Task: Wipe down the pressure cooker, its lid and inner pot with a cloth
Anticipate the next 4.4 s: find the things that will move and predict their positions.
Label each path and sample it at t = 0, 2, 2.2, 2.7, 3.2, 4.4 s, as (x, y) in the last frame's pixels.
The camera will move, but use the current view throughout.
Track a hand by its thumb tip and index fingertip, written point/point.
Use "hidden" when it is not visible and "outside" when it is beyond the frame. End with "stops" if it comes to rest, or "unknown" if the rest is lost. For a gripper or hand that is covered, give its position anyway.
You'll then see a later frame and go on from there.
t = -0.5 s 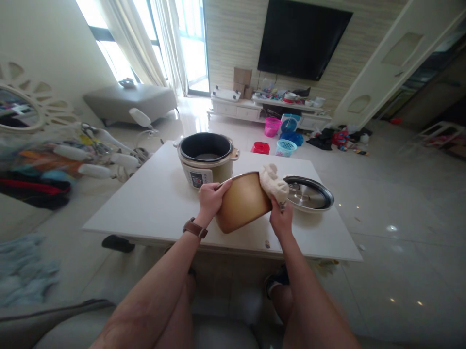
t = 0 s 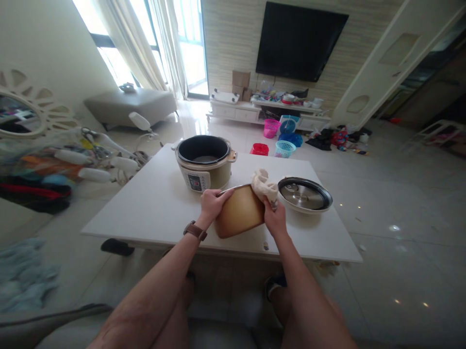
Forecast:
beige patterned cloth: (264, 187) (247, 196) (256, 190) (273, 193) (246, 201) (263, 191)
right hand: (264, 197)/(262, 191) (242, 217)/(235, 200) (256, 201)/(256, 192) (271, 196)/(268, 197) (236, 222)/(229, 203) (259, 206)/(260, 195)

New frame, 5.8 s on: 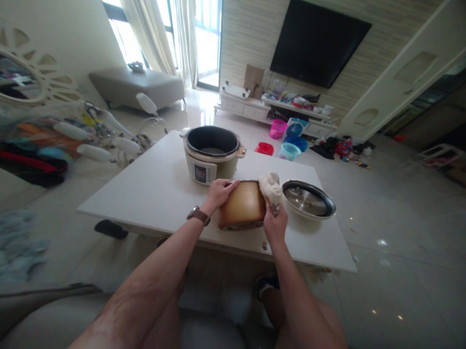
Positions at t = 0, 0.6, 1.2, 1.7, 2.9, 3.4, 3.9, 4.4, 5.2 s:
gold inner pot: (242, 205) (243, 206) (247, 205) (245, 209) hidden (248, 196) stops
beige patterned cloth: (271, 190) (270, 187) (281, 192) (267, 191) (285, 187) (294, 201) stops
right hand: (267, 201)/(266, 195) (269, 198)/(268, 192) (278, 199)/(275, 198) (257, 209)/(256, 193) (281, 199)/(282, 192) (306, 198)/(300, 197) stops

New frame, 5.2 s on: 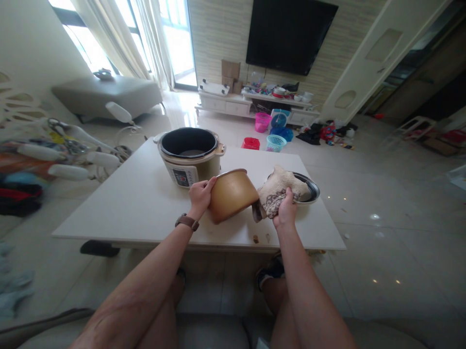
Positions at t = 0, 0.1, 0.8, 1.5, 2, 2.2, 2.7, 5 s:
gold inner pot: (232, 196) (232, 196) (231, 194) (232, 195) (206, 198) (206, 198) (206, 198) (230, 204)
beige patterned cloth: (279, 192) (279, 192) (277, 193) (294, 195) (289, 193) (253, 188) (243, 178) hidden
left hand: (214, 177)/(205, 194) (214, 177)/(205, 193) (212, 174)/(207, 189) (214, 173)/(211, 183) (223, 201)/(224, 199) (222, 205)/(231, 201) (172, 188)/(177, 186) unknown
right hand: (289, 187)/(285, 188) (289, 187)/(285, 188) (287, 188)/(285, 187) (309, 193)/(303, 190) (321, 194)/(304, 183) (283, 186)/(267, 178) (261, 177)/(251, 166) (250, 185)/(256, 198)

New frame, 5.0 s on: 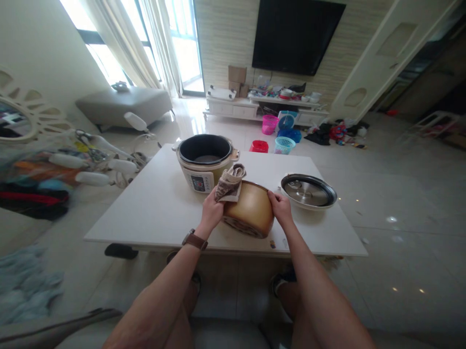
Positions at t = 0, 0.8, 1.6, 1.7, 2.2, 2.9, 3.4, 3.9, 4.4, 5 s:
gold inner pot: (249, 208) (266, 215) (263, 217) (259, 211) (260, 212) (259, 212) (263, 209) (260, 208) (258, 207) (262, 217)
beige patterned cloth: hidden (251, 192) (260, 192) (243, 185) (238, 183) (228, 192) (243, 185) (264, 198) (223, 190) (254, 193)
right hand: (269, 190)/(274, 203) (281, 186)/(285, 204) (279, 189)/(280, 203) (284, 189)/(285, 204) (277, 186)/(279, 202) (284, 188)/(288, 205) (281, 186)/(280, 199) unknown

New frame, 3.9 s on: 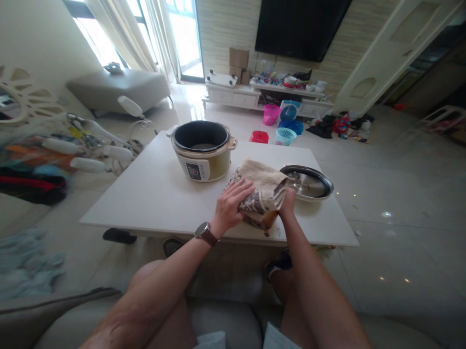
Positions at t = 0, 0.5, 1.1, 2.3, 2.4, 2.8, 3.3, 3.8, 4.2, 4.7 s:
gold inner pot: (254, 197) (252, 197) (256, 206) (256, 206) (256, 206) (251, 199) (255, 212) (248, 198) (253, 206) (253, 202)
beige patterned cloth: (258, 187) (218, 179) (248, 182) (258, 185) (251, 179) (217, 177) (253, 183) (213, 178) (239, 175) (225, 177)
left hand: (242, 205)/(256, 189) (225, 185)/(225, 181) (234, 203)/(248, 183) (243, 206)/(255, 187) (237, 198)/(243, 180) (223, 186)/(224, 181) (239, 203)/(251, 185) (220, 186)/(221, 182) (235, 196)/(240, 182) (226, 190)/(226, 184)

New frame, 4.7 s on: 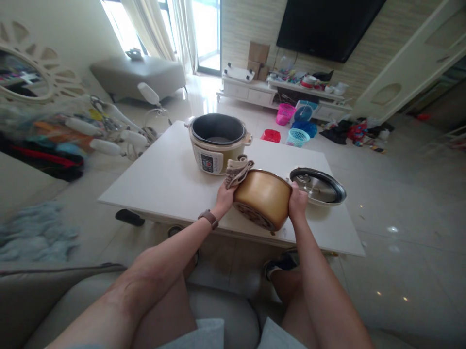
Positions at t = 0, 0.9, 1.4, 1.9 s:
beige patterned cloth: (237, 173) (235, 171) (256, 173) (235, 172)
left hand: (237, 185)/(238, 179) (236, 184)/(236, 179) (250, 192)/(255, 179) (236, 185)/(237, 181)

